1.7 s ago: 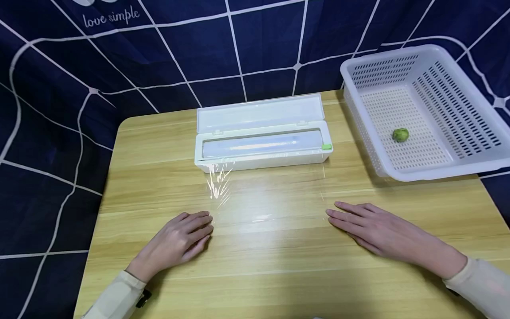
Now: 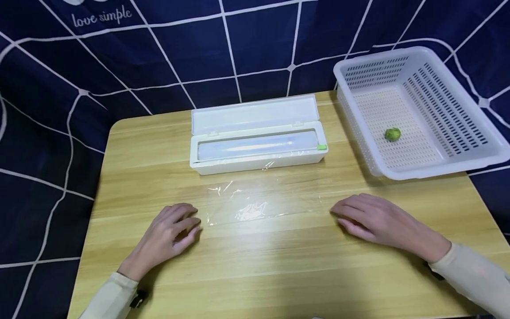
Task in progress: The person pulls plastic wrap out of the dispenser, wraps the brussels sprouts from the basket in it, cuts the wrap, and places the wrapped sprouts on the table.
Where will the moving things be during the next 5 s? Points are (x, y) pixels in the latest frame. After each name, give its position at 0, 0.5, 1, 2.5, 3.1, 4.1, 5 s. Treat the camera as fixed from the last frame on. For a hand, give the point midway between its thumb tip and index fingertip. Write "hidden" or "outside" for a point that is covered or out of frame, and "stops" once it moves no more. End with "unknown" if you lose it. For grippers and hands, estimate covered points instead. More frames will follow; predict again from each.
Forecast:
left hand: (204, 227) (208, 219) (206, 212) (209, 199) stops
right hand: (345, 218) (350, 205) (365, 178) (407, 125) (401, 123) (398, 130) (402, 134)

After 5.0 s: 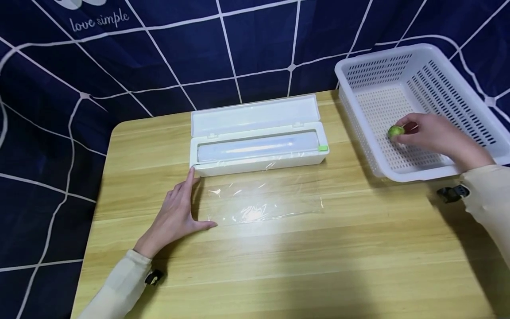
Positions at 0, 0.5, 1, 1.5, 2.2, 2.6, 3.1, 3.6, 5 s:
green brussels sprout: (396, 132) (400, 126) (410, 117) (415, 114) (416, 114) (413, 114) (400, 124) (387, 131) (350, 153)
right hand: (406, 134) (410, 127) (420, 121) (425, 115) (428, 115) (425, 117) (413, 125) (400, 133) (363, 157)

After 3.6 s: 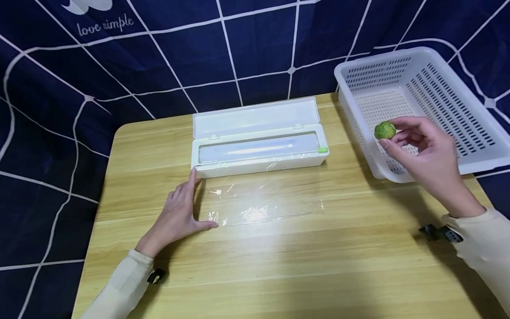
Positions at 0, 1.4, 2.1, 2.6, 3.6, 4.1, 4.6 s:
green brussels sprout: (385, 131) (349, 153) (333, 163) (320, 171) (296, 188) (282, 194) (271, 200)
right hand: (399, 134) (362, 157) (344, 169) (333, 175) (307, 191) (291, 200) (279, 205)

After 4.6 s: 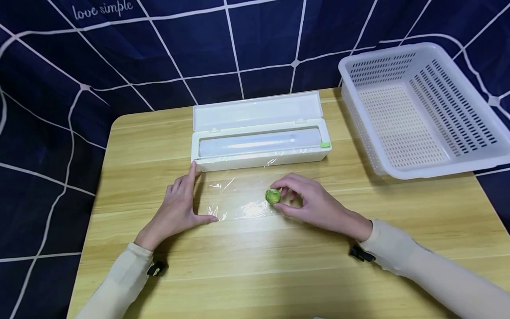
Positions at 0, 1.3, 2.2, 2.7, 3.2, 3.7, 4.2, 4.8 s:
green brussels sprout: (273, 196) (262, 202) stops
right hand: (281, 201) (270, 205) (273, 203) (275, 200) (283, 199) (291, 197) (301, 202) (316, 209)

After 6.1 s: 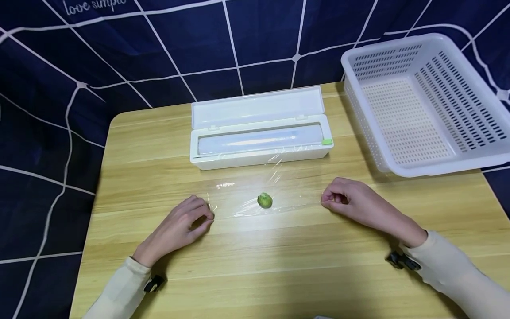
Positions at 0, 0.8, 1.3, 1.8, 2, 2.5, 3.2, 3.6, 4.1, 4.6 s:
left hand: (217, 223) (215, 221) (215, 216) (215, 209) (215, 208) (215, 209) (213, 208) (212, 206) (207, 199) (207, 198)
right hand: (333, 204) (335, 203) (334, 196) (330, 189) (328, 188) (329, 189) (334, 186) (339, 179) (337, 154) (330, 141)

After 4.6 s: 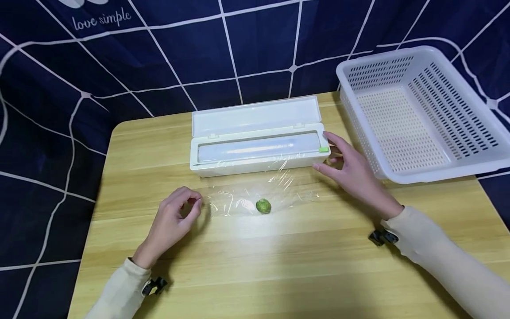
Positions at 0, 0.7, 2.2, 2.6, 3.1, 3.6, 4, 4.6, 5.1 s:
left hand: (206, 204) (211, 205) (271, 176) (284, 166) (299, 158) (319, 152) (328, 151) stops

